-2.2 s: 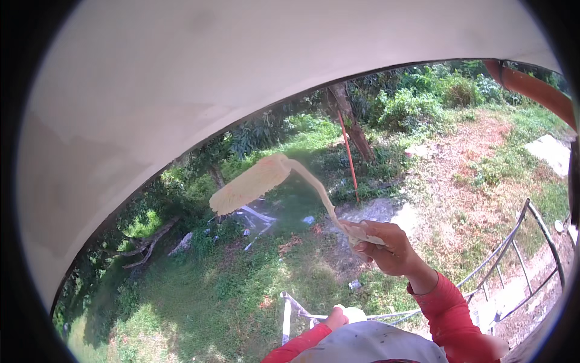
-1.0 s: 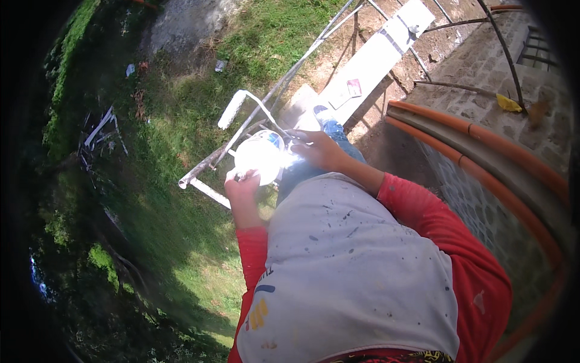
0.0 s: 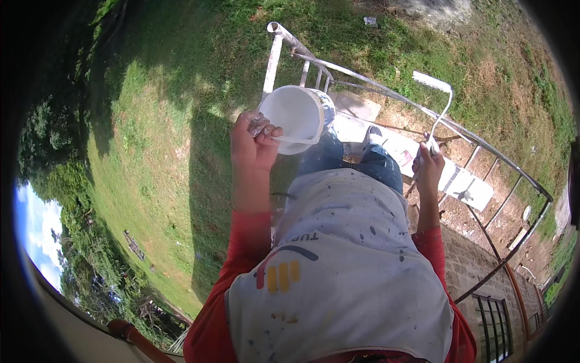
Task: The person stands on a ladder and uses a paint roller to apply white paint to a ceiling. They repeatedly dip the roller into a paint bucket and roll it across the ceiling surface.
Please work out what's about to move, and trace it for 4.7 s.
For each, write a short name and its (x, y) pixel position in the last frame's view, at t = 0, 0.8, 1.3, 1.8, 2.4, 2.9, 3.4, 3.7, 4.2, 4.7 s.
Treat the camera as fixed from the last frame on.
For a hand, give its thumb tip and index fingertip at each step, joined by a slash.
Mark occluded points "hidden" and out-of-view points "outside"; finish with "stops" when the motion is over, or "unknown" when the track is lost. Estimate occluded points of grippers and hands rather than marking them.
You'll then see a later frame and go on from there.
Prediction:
small paint roller: (448, 105) (371, 61) (290, 96) (230, 149) (217, 159) (222, 156) (227, 151) (234, 139) stops
white paint bucket: (295, 119) (230, 143) (234, 137) (234, 134) (228, 140) stops
left hand: (251, 111)/(253, 118) (191, 151)/(194, 152) (203, 165)/(214, 163) (209, 166)/(212, 156) (209, 165)/(218, 157) stops
right hand: (422, 144)/(421, 149) (387, 121)/(388, 115) (327, 127)/(323, 107) (252, 139)/(249, 131) (205, 149)/(204, 145) (203, 143)/(203, 135) (206, 140)/(205, 133) (217, 130)/(214, 121) stops

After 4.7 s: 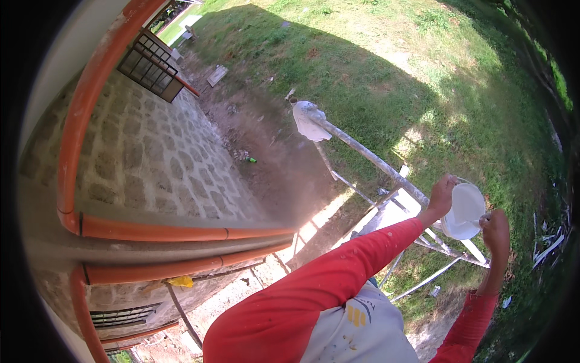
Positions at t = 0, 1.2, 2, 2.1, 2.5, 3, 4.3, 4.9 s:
white paint bucket: (462, 211) (459, 213) (460, 212) (460, 212) (460, 212) (461, 210) (452, 200) (454, 200)
left hand: (454, 176)/(451, 183) (452, 176)/(450, 186) (451, 176)/(451, 185) (452, 176)/(451, 185) (452, 175)/(452, 184) (453, 174)/(452, 183) (445, 165)/(449, 171) (448, 167)/(449, 165)
right hand: (482, 220)/(487, 220) (484, 216)/(487, 218) (483, 209)/(484, 205) (484, 213)/(484, 211) (484, 207)/(484, 207) (485, 212)/(484, 210) (502, 351)/(513, 342) unknown

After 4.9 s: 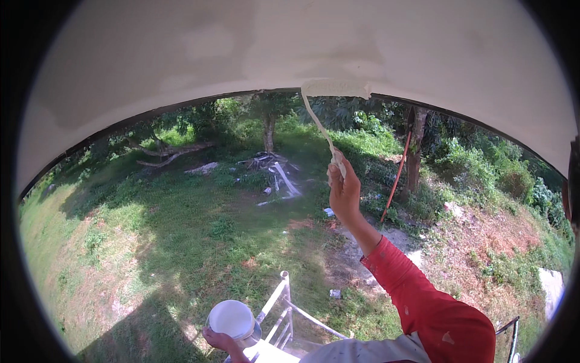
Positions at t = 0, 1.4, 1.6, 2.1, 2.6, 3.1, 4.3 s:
small paint roller: (314, 118) (333, 101) (323, 88) (327, 84) (334, 96) (327, 107) (337, 109)
right hand: (333, 167)/(333, 150) (340, 140)/(341, 126) (335, 135)/(337, 115) (340, 132)/(341, 114) (341, 137)/(344, 121) (332, 140)/(334, 128) (341, 142)/(344, 133)

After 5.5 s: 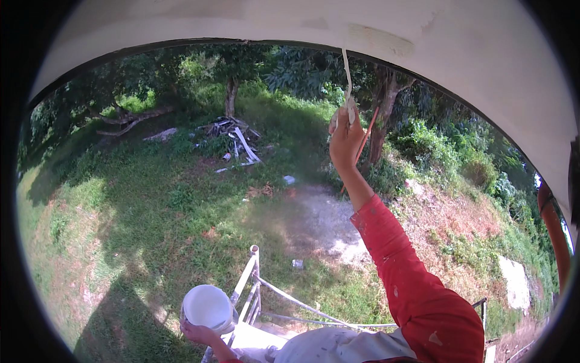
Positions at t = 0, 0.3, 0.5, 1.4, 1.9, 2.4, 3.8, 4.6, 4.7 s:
small paint roller: (347, 71) (348, 75) (355, 65) (377, 41) (370, 74) (368, 77) (387, 87) (356, 22) (356, 22)
right hand: (343, 111)/(344, 97) (345, 111)/(346, 99) (351, 107)/(352, 90) (378, 101)/(381, 76) (367, 113)/(366, 100) (366, 116)/(365, 103) (385, 130)/(385, 118) (404, 125)/(411, 89) (405, 124)/(412, 88)

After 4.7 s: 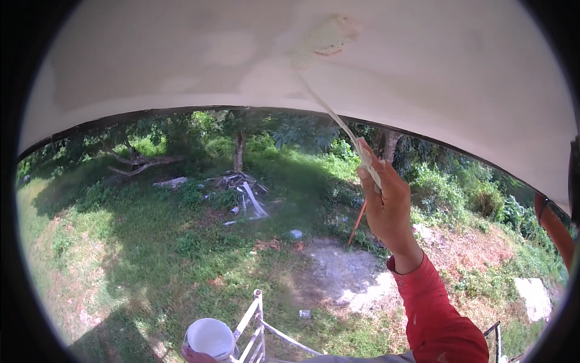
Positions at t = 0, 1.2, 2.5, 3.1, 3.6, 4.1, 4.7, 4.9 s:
small paint roller: (319, 102) (318, 89) (304, 97) (318, 106) (329, 78) (341, 77) (359, 93) (368, 97)
right hand: (362, 174)/(364, 145) (370, 174)/(369, 142) (333, 164)/(334, 135) (345, 169)/(346, 147) (377, 167)/(379, 137) (379, 164)/(384, 129) (381, 172)/(381, 145) (386, 167)/(388, 141)

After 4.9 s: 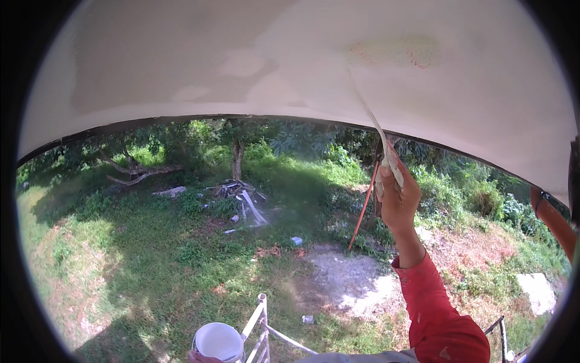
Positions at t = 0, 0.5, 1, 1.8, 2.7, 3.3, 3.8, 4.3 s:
small paint roller: (364, 104) (364, 95) (337, 106) (326, 90) (348, 102) (321, 119) (316, 119) (313, 121)
right hand: (383, 167)/(384, 143) (386, 168)/(388, 145) (376, 172)/(376, 147) (377, 166)/(378, 136) (376, 170)/(376, 146) (331, 162)/(333, 143) stops

